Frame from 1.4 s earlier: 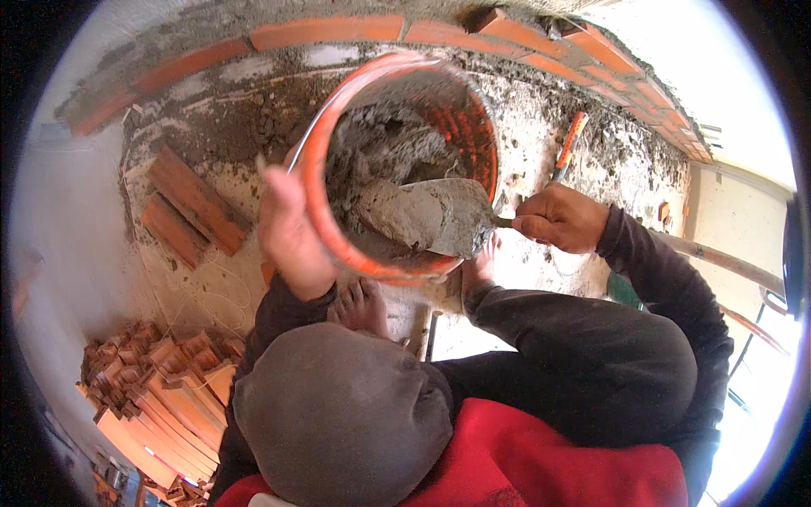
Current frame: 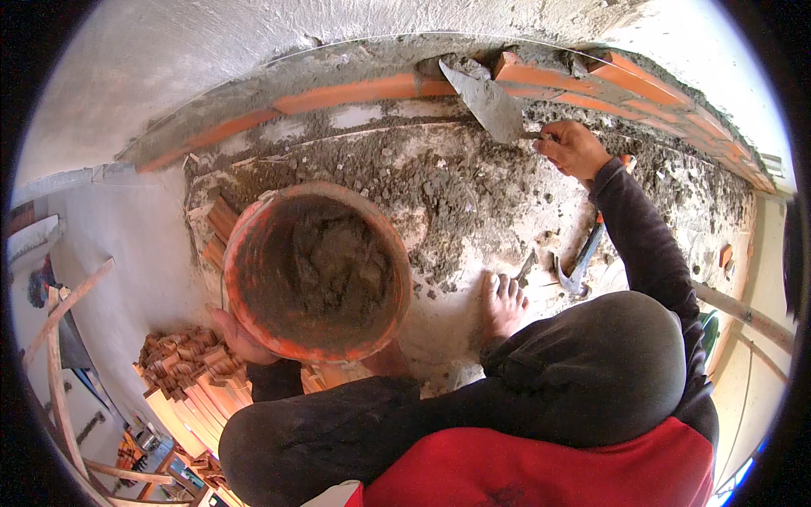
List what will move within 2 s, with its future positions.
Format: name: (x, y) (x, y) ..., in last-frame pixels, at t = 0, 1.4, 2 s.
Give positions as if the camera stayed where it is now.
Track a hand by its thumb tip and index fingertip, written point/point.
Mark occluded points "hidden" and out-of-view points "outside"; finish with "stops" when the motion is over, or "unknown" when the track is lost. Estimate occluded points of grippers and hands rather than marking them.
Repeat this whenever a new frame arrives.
metal masonry trowel: (492, 106) (469, 110) (436, 106)
right hand: (539, 146)/(547, 152) (505, 163)/(520, 173) (482, 159)/(491, 156)

